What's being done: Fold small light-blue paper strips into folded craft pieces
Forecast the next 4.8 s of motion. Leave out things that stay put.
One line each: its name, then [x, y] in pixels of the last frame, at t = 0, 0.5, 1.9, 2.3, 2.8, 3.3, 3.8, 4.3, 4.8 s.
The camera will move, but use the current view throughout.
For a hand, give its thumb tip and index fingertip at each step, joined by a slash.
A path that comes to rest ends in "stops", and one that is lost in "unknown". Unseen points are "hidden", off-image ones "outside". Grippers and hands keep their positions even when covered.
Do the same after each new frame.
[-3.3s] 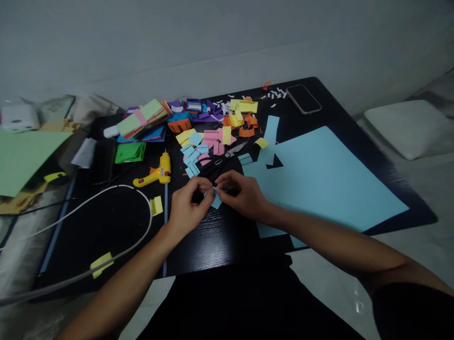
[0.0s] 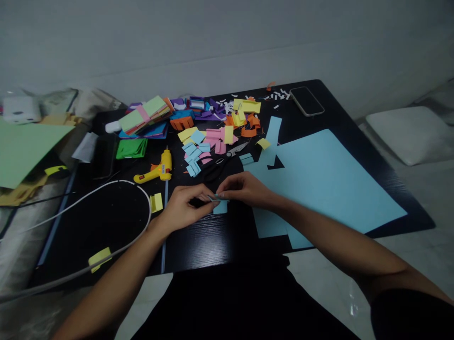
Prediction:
small folded light-blue paper piece: [220, 205] [221, 210] [218, 183] [218, 184] [216, 189] [214, 193] [219, 199] [219, 202] [217, 204]
left hand: [216, 202]/[215, 201] [218, 205]/[217, 205] [209, 186]/[215, 188] [209, 186]/[213, 189] [212, 189]/[211, 191] [212, 189]/[212, 186] [215, 193]/[216, 191] [216, 195]/[217, 193] [216, 195]/[212, 192]
right hand: [218, 198]/[217, 195] [216, 202]/[218, 201] [221, 190]/[217, 181] [220, 191]/[217, 181] [219, 189]/[220, 191] [217, 192]/[220, 193] [218, 189]/[214, 187] [217, 190]/[215, 190] [224, 199]/[214, 197]

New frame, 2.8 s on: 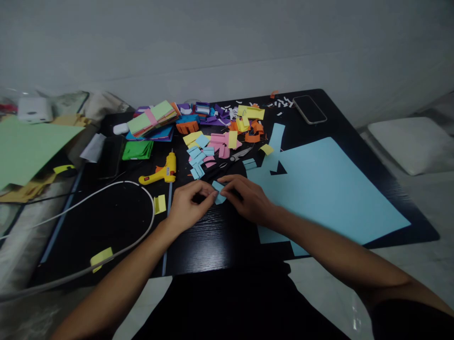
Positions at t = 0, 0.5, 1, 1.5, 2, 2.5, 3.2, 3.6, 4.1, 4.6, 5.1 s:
small folded light-blue paper piece: [219, 193] [218, 197] [222, 203] [221, 206] [220, 207] [221, 211] [219, 218] [218, 225] [218, 237] [217, 235] [218, 229]
left hand: [216, 192]/[214, 194] [216, 192]/[215, 190] [218, 197]/[220, 195] [219, 198]/[220, 197] [220, 198]/[215, 196] [220, 202]/[217, 199] [219, 208]/[218, 206] [219, 223]/[218, 222] [220, 232]/[223, 234] [218, 229]/[218, 233] [219, 223]/[218, 224]
right hand: [223, 193]/[223, 195] [220, 196]/[223, 197] [221, 192]/[217, 190] [221, 193]/[219, 193] [227, 203]/[217, 201] [223, 209]/[220, 204] [223, 219]/[220, 216] [222, 221]/[219, 221] [226, 232]/[220, 233] [223, 237]/[222, 228] [224, 229]/[221, 225]

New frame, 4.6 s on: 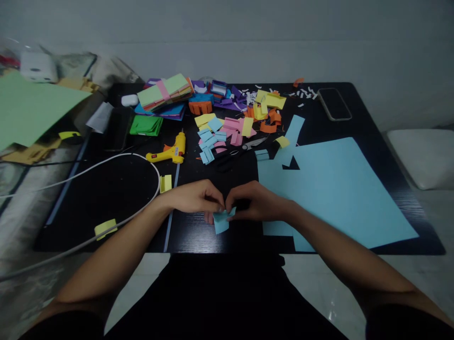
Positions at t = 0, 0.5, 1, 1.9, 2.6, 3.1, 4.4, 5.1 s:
small folded light-blue paper piece: [222, 221] [223, 215] [224, 205] [219, 200] [223, 197] [231, 188] [222, 189] [227, 194]
left hand: [223, 215]/[223, 219] [225, 209]/[224, 210] [217, 197]/[227, 194] [221, 202]/[217, 195] [225, 197]/[220, 193] [224, 193]/[225, 189] [221, 187]/[226, 187] [225, 188]/[231, 188]
right hand: [228, 223]/[227, 215] [229, 216]/[227, 211] [227, 211]/[229, 204] [233, 199]/[229, 200] [229, 204]/[231, 196] [234, 191]/[235, 184] [233, 184]/[230, 182] [230, 187]/[229, 183]

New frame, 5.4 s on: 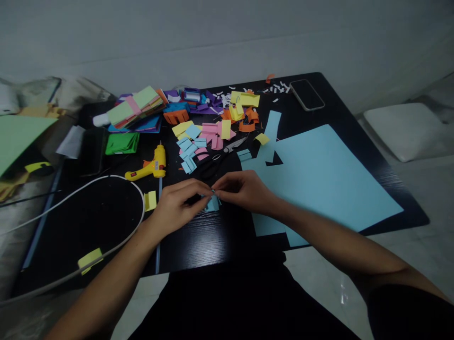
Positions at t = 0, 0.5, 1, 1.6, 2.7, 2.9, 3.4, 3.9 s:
left hand: [211, 196]/[214, 197] [210, 193]/[208, 192] [213, 194]/[206, 190] [211, 195]/[205, 192] [203, 201]/[211, 199] [206, 206]/[208, 201] [212, 192]/[208, 190] [213, 194]/[208, 191]
right hand: [215, 195]/[212, 191] [217, 198]/[210, 189] [218, 198]/[210, 195] [216, 202]/[213, 196] [216, 213]/[218, 206] [216, 209]/[219, 200] [215, 192]/[218, 187] [215, 198]/[219, 188]

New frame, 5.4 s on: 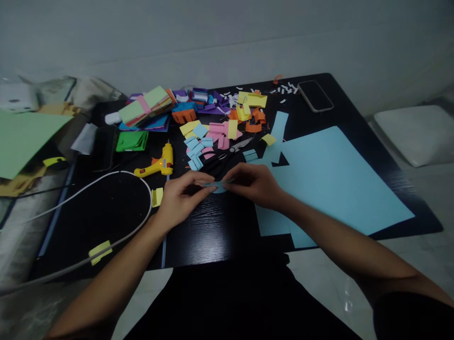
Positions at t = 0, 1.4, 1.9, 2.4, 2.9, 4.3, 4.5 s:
left hand: [215, 188]/[213, 182] [218, 182]/[215, 186] [218, 181]/[216, 185] [215, 184]/[213, 172] [212, 186]/[213, 169] [211, 186]/[215, 179] [209, 187]/[214, 181]

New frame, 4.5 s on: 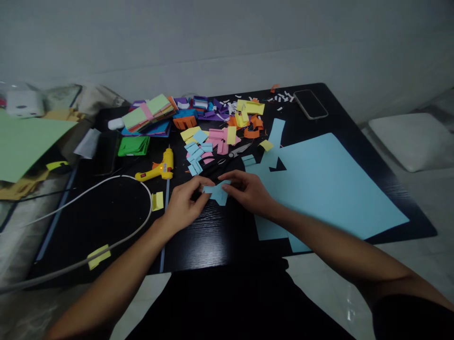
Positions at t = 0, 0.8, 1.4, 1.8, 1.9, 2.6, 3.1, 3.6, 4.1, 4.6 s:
left hand: [208, 191]/[213, 185] [213, 194]/[220, 192] [214, 191]/[217, 190] [214, 190]/[216, 188] [215, 190]/[216, 189] [215, 191]/[216, 189] [216, 190]/[216, 185] [215, 191]/[213, 180] [215, 189]/[211, 178] [216, 191]/[214, 180]
right hand: [220, 187]/[217, 181] [221, 189]/[219, 189] [220, 192]/[213, 188] [219, 194]/[212, 184] [219, 194]/[212, 184] [217, 197]/[212, 186] [216, 193]/[216, 184] [218, 191]/[215, 185] [215, 193]/[214, 184] [222, 187]/[221, 187]

